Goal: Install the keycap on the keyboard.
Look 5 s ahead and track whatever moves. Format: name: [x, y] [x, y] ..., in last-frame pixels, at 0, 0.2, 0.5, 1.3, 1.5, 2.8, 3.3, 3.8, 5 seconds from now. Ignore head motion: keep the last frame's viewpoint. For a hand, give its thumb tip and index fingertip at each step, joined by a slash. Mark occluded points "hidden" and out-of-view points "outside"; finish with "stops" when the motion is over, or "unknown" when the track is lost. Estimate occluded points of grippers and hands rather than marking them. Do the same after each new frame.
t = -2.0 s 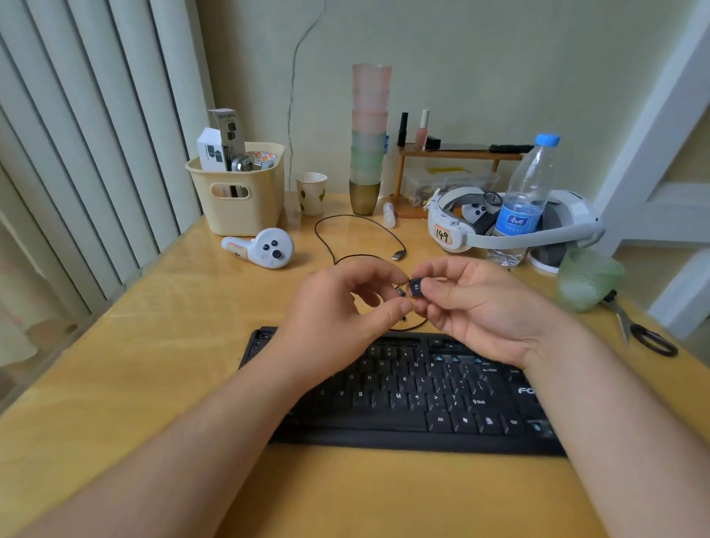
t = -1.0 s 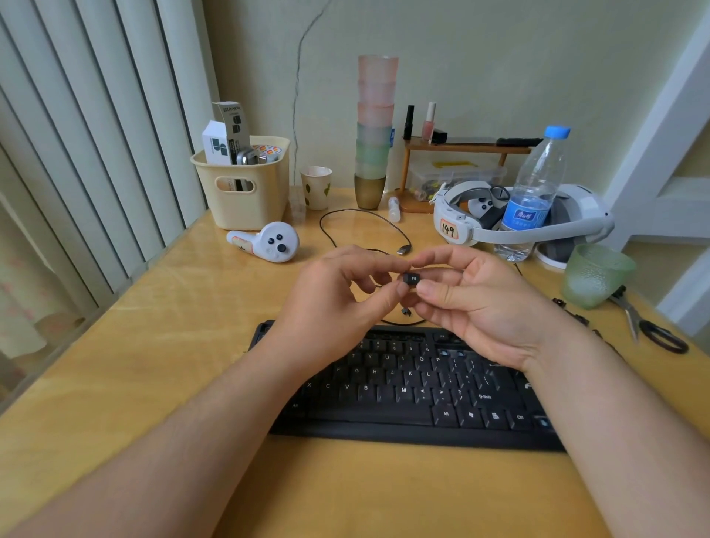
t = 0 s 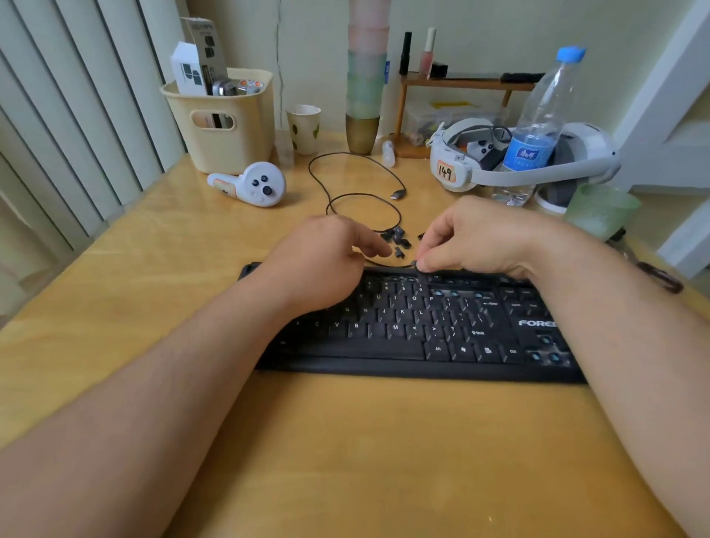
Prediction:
small black keycap: hidden hidden hidden hidden hidden [368, 262] [382, 217] [385, 222] [376, 236]
left hand: [347, 253]/[392, 247] [341, 260]/[394, 259] [339, 265]/[398, 262] [373, 272]/[412, 275] [363, 257]/[401, 264] [319, 229]/[346, 232] [369, 222]/[372, 229] [377, 220]/[376, 230] [373, 232]/[362, 255]
right hand: [414, 269]/[417, 266] [411, 277]/[414, 271] [408, 279]/[409, 272] [404, 280]/[411, 271] [407, 276]/[410, 266] [374, 264]/[347, 267] [379, 227]/[374, 206] [380, 240]/[371, 207] [379, 240]/[369, 237]

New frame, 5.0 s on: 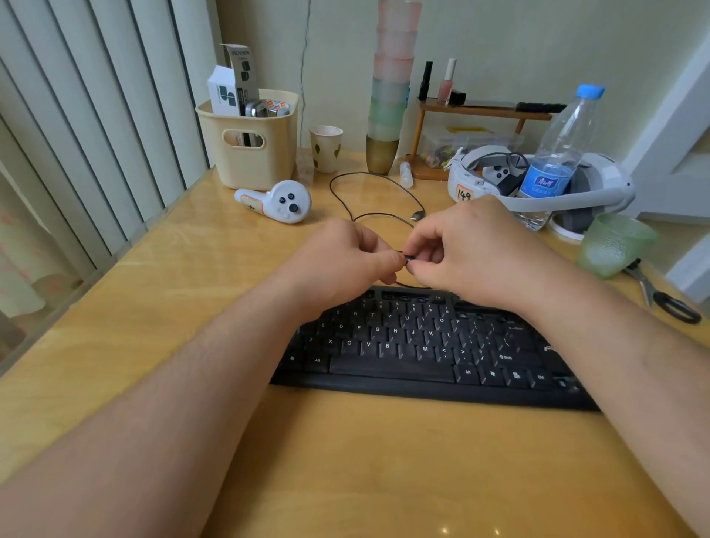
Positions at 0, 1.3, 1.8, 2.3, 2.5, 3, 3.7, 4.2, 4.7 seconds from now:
small black keycap: [407, 258] [404, 293] [402, 294] [405, 291] [403, 292] [401, 296] hidden hidden hidden
small black keycap: hidden hidden hidden hidden hidden hidden [418, 255] [423, 249] [431, 241]
left hand: [405, 254]/[392, 277] [360, 248]/[362, 252] [402, 280]/[385, 283] [405, 283]/[383, 288] [403, 282]/[381, 287] [401, 285]/[382, 288] [403, 268]/[372, 273] [389, 253]/[388, 255] [441, 256]/[428, 238]
right hand: [411, 263]/[401, 260] [404, 296]/[405, 294] [403, 302]/[406, 294] [411, 297]/[411, 293] [409, 300]/[414, 292] [405, 302]/[414, 291] [419, 258]/[425, 258] [442, 253]/[436, 243] [434, 247]/[421, 229]

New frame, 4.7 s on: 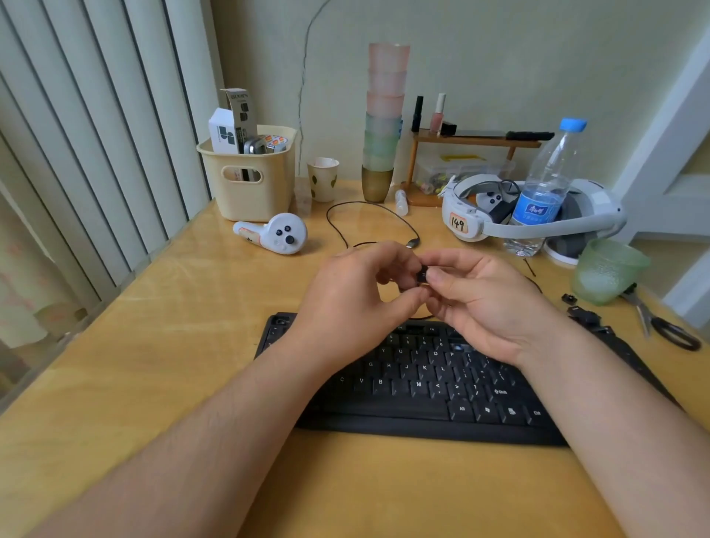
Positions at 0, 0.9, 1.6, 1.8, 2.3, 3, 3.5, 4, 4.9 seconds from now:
small black keycap: [422, 275] [419, 288] [379, 262] [345, 270] [313, 319] [311, 322] [312, 323] [314, 321] hidden
left hand: [431, 291]/[417, 273] [420, 293]/[420, 263] [373, 272]/[373, 261] [335, 284]/[337, 271] [298, 294]/[296, 300] [311, 316]/[307, 316] [309, 319]/[307, 316] [311, 309]/[309, 310] [345, 284]/[333, 293]
right hand: [424, 281]/[412, 263] [424, 288]/[421, 275] [380, 265]/[373, 252] [347, 272]/[347, 271] [305, 324]/[311, 316] [310, 323]/[311, 319] [311, 321]/[318, 312] [321, 314]/[324, 307] [437, 287]/[429, 279]

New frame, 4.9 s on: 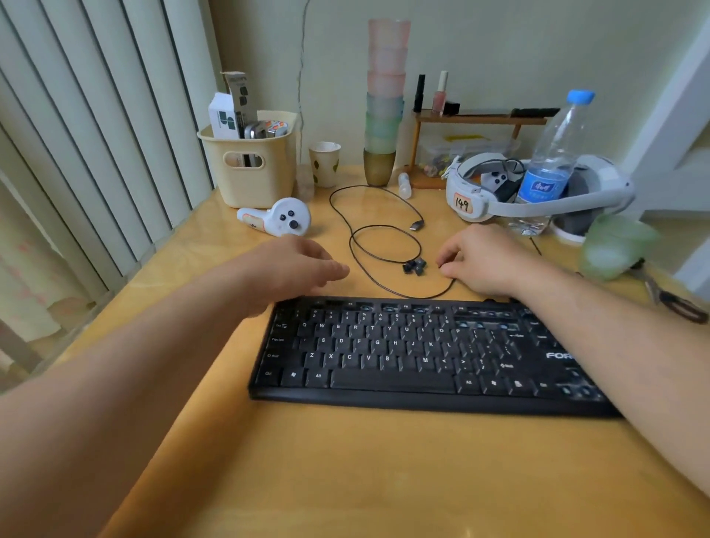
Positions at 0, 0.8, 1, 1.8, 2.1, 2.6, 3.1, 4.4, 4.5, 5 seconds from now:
small black keycap: hidden [396, 260] [396, 258] [438, 250] [480, 302] [471, 308] stops
small black keycap: hidden hidden hidden hidden [479, 282] [479, 282] [479, 282] [479, 282] [479, 282] [468, 271]
left hand: [350, 265]/[339, 275] [399, 275]/[390, 256] [400, 270]/[391, 254] [425, 267]/[427, 252] [416, 286]/[431, 283] [465, 291]/[454, 298] [479, 298]/[458, 298] [404, 280]/[419, 281] [389, 274]/[405, 275] [398, 269]/[413, 269]
right hand: [442, 267]/[433, 259] [400, 254]/[397, 255] [407, 260]/[398, 250] [445, 252]/[437, 247] [482, 305]/[485, 304] [476, 309]/[482, 311] [475, 308]/[483, 310] [498, 280]/[493, 277] [497, 288]/[483, 285] [478, 299]/[471, 299]

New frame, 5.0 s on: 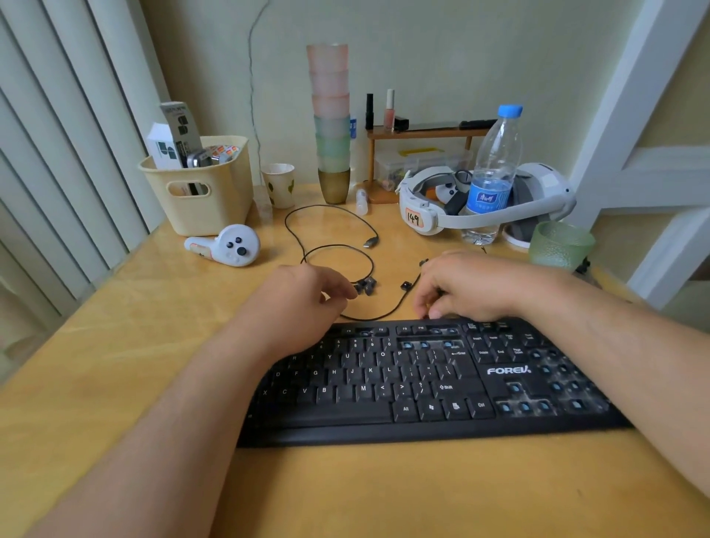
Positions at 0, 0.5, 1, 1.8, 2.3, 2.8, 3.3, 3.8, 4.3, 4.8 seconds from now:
small black keycap: [409, 290] [394, 280] [404, 282] [406, 279] [403, 279] [436, 323] [436, 328] stops
left hand: [340, 293]/[356, 292] [391, 298]/[391, 274] [403, 292]/[404, 270] [396, 280]/[424, 254] [401, 285]/[398, 277] [381, 310]/[389, 300] [380, 311]/[388, 312] stops
right hand: [427, 316]/[419, 316] [393, 283]/[388, 284] [409, 275]/[403, 296] [407, 288]/[403, 265] [406, 286]/[406, 277] [438, 323]/[439, 323] [435, 330]/[438, 328] [435, 334]/[439, 332] [430, 329]/[439, 320] [412, 290]/[421, 283]

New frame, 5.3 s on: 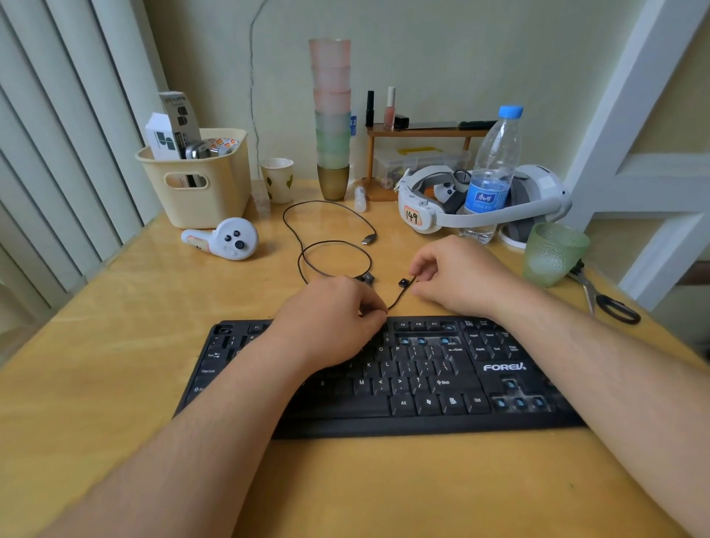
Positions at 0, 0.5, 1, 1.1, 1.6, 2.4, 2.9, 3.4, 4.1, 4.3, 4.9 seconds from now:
small black keycap: [413, 289] [409, 284] [411, 289] [409, 287] [413, 283] [439, 313] [422, 337] [416, 339] [423, 339] stops
left hand: [380, 308]/[386, 309] [409, 288]/[399, 283] [400, 288]/[407, 282] [399, 284]/[407, 278] [380, 286]/[398, 256] [347, 293]/[367, 293] [385, 304]/[398, 300] [383, 304]/[399, 297] [391, 313]/[403, 308] stops
right hand: [410, 288]/[409, 276] [412, 301]/[415, 271] [406, 306]/[405, 276] [405, 305]/[407, 279] [403, 299]/[402, 274] [441, 323]/[427, 305] [425, 336]/[408, 337] [421, 336]/[404, 341] [414, 332]/[427, 318] [414, 335]/[426, 321] [426, 333]/[420, 333]

